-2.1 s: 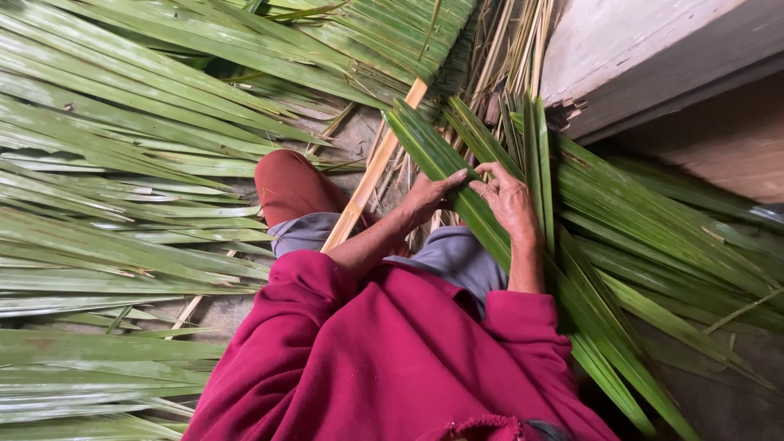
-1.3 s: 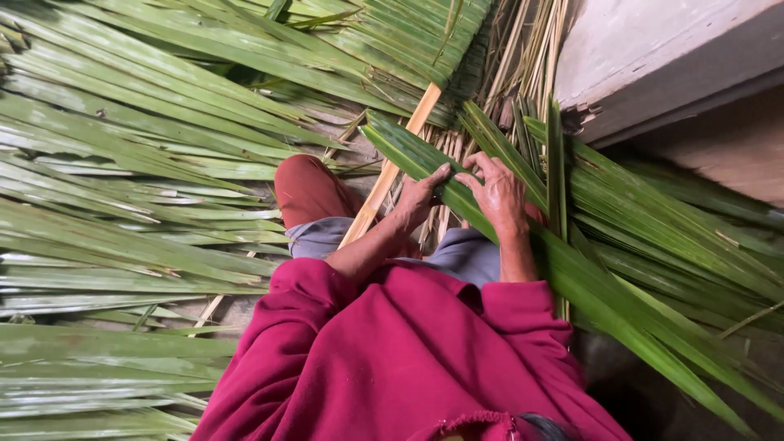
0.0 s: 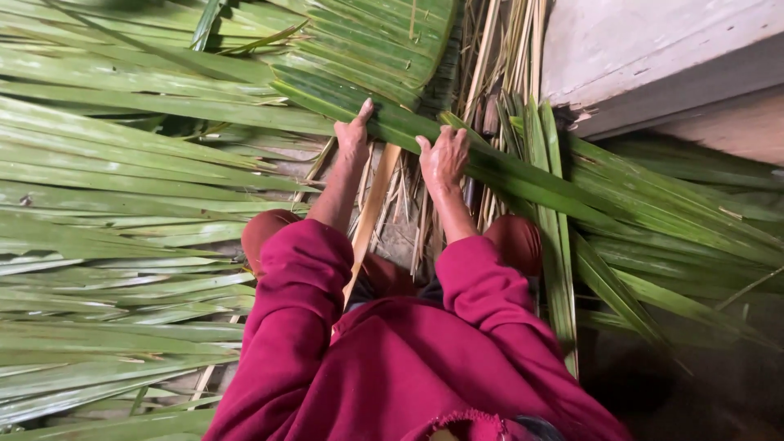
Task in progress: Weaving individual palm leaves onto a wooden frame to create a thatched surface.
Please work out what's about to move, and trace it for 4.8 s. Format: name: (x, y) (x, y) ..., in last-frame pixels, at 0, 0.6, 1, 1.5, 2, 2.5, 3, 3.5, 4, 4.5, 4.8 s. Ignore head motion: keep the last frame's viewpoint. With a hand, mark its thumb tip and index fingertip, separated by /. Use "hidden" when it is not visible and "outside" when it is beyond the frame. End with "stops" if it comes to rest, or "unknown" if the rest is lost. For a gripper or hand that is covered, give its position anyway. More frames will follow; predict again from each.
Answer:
bunch of green palm leaves: (459, 149) (454, 164) (454, 169) (463, 166) (460, 170) (405, 128) (395, 121) (359, 104) (340, 117) (335, 139) (335, 124)
left hand: (370, 104)/(360, 111) (377, 108)/(366, 111) (377, 111)/(366, 113) (387, 121)/(379, 128) (386, 120)/(379, 129) (388, 114)/(379, 124) (391, 111)/(380, 123) (377, 101)/(360, 116) (321, 91)/(319, 107) (314, 120)/(314, 138) (318, 109)/(318, 124)
right hand: (419, 139)/(440, 130) (400, 126)/(424, 144) (397, 127)/(420, 142) (400, 124)/(421, 135) (398, 123)/(416, 135) (394, 116)/(414, 129) (402, 109)/(413, 114) (397, 88)/(404, 92) (399, 121)/(402, 124) (409, 126)/(412, 123) (412, 127)/(414, 123)

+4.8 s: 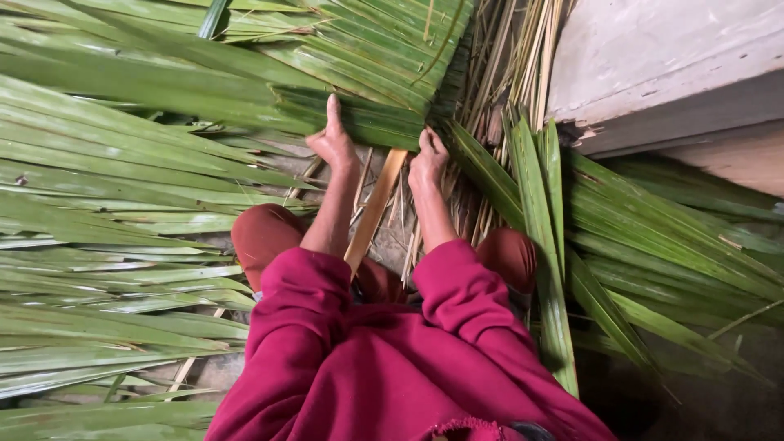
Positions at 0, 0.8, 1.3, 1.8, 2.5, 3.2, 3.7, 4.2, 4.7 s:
bunch of green palm leaves: (349, 119) (350, 112) (354, 104) (353, 103) (350, 94) (344, 104) stops
thatch panel on a wooden slat: (392, 55) (393, 55) (398, 54) (396, 56) (402, 32) (397, 53) stops
long thin stitching strip: (448, 37) (448, 37) (448, 37) (448, 37) outside (422, 90) (415, 96) stops
left hand: (334, 102)/(333, 117) (336, 88)/(338, 97) (343, 79)/(336, 105) (405, 100)/(391, 119) (398, 99)/(396, 112) (400, 105)/(391, 123) (403, 104)/(394, 122) (396, 107)/(393, 122) (395, 110)/(389, 124)
right hand: (425, 127)/(427, 123) (426, 105)/(423, 109) (418, 104)/(432, 111) (414, 109)/(428, 108) (436, 25)/(431, 29) (424, 91)/(427, 94) (419, 96)/(421, 94) (412, 98)/(417, 97) (407, 105)/(417, 90)

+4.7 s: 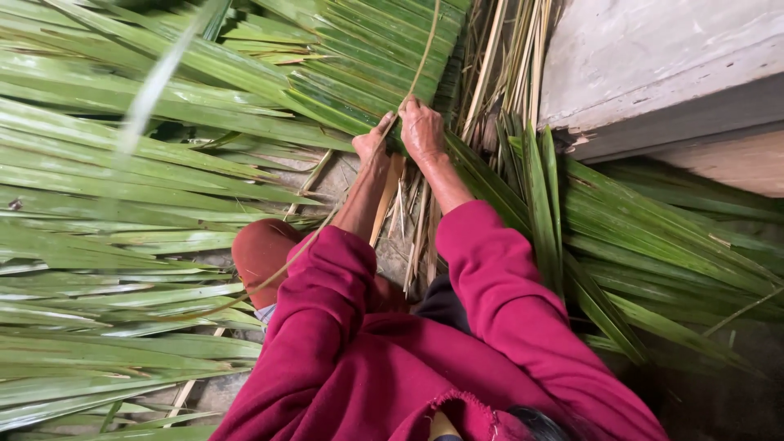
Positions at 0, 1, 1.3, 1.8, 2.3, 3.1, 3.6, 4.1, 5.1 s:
bunch of green palm leaves: (336, 111) (324, 86) (325, 88) (332, 90) (334, 95) (330, 104) (331, 108) stops
thatch panel on a wooden slat: (387, 59) (381, 44) (382, 46) (390, 47) (389, 54) (381, 59) stops
long thin stitching strip: (404, 104) (350, 108) (350, 108) (275, 87) (332, 226) (331, 200) (309, 143) (498, 122) (408, 68)
left hand: (388, 117)/(383, 130) (386, 81)/(375, 95) (392, 76)/(382, 93) (397, 79)/(389, 95) (395, 92)/(383, 106) (385, 106)/(379, 123) (385, 109)/(379, 124) stops
right hand: (400, 111)/(409, 97) (406, 134)/(404, 131) (418, 136)/(419, 126) (399, 134)/(405, 115) (398, 141)/(403, 117) (397, 125)/(402, 115) (402, 120)/(403, 124) (567, 55)/(583, 43) (404, 78)/(405, 73)

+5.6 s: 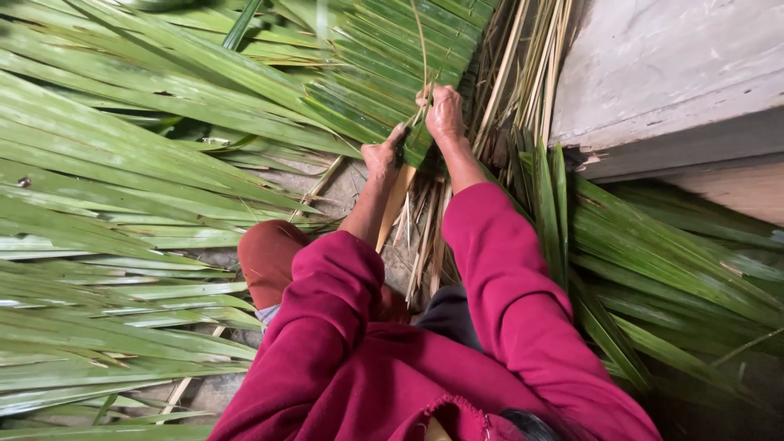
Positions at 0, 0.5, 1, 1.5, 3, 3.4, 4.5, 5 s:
long thin stitching strip: (426, 88) (419, 110) (417, 113) (415, 113) (398, 113) (385, 119) (414, 127) (417, 122)
left hand: (401, 126)/(398, 132) (406, 120)/(398, 134) (402, 122)/(394, 133) (403, 124)/(393, 138) (375, 134)/(382, 134) (402, 131)/(392, 132) (402, 125)/(395, 141) (375, 137)/(382, 147)
right hand: (424, 97)/(420, 96) (404, 136)/(408, 128) (398, 141)/(401, 142) (395, 146)/(400, 143) (385, 160)/(392, 141) (377, 161)/(383, 158) (385, 167)/(393, 156) (386, 168)/(393, 168)

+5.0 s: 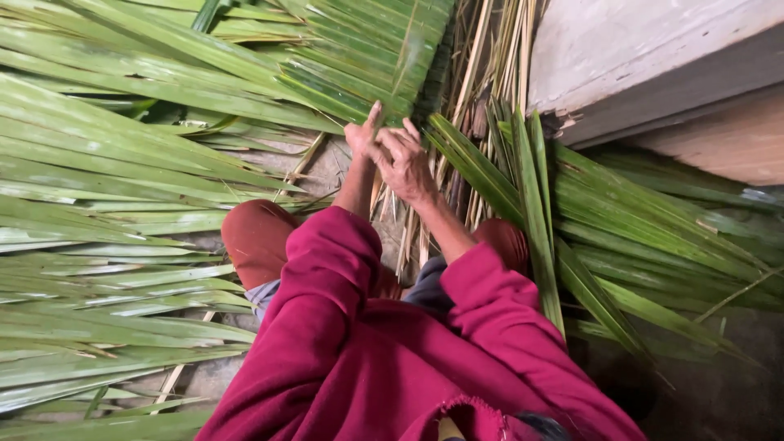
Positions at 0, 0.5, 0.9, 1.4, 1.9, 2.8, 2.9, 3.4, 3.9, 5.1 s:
thatch panel on a wooden slat: (375, 54) (375, 52) (373, 55) (372, 55) (373, 54) (378, 52) (378, 53) (376, 57) (375, 79) (375, 79)
long thin stitching strip: (396, 92) (374, 86) (362, 87) (373, 125) (385, 122) (381, 107) (369, 107) (369, 104) (398, 61) (398, 61)
left hand: (356, 115)/(364, 126) (382, 102)/(376, 118) (355, 107)/(384, 112) (367, 109)/(374, 115) (372, 110)/(369, 121) (385, 99)/(373, 115) (387, 97)/(374, 113) (386, 93)/(374, 113) (359, 121)/(362, 127) (445, 171)/(441, 160)
right hand: (367, 142)/(374, 142) (362, 143)/(368, 136) (371, 136)/(372, 141) (372, 131)/(373, 137) (376, 132)/(373, 131) (374, 144)/(377, 154) (373, 145)/(377, 155) (374, 143)/(378, 156) (415, 143)/(417, 132) (514, 204)/(522, 193)

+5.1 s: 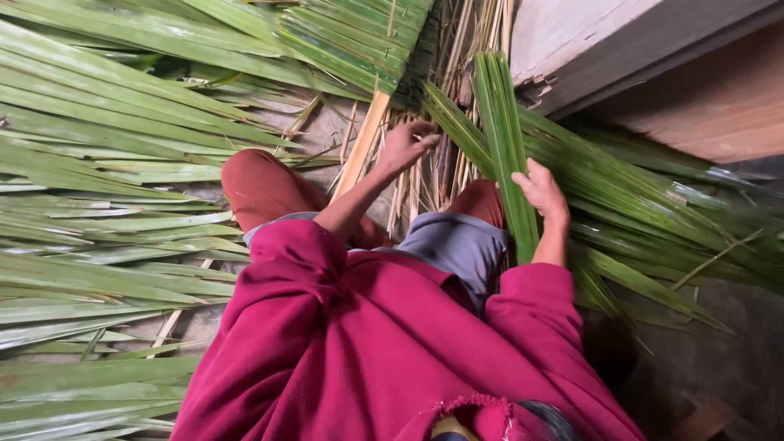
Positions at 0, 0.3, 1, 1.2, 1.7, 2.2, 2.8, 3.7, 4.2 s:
bunch of green palm leaves: (514, 184) (501, 192) (488, 192) (488, 190) (492, 192) (491, 193) (491, 198) (526, 164) (449, 134)
left hand: (436, 140)/(432, 129) (479, 140)/(464, 126) (466, 140)/(461, 125) (466, 139)/(462, 121) (463, 138)/(459, 118) (457, 132)/(453, 132) (457, 136)/(454, 137) (384, 101)/(375, 108) (317, 70)/(318, 79)
right hand: (505, 175)/(514, 164) (496, 188)/(497, 175) (505, 159)/(509, 144) (489, 156)/(486, 153) (493, 148)/(489, 150) (501, 135)/(498, 139) (492, 144)/(493, 148) (424, 104)/(424, 101) (392, 108)/(393, 95)

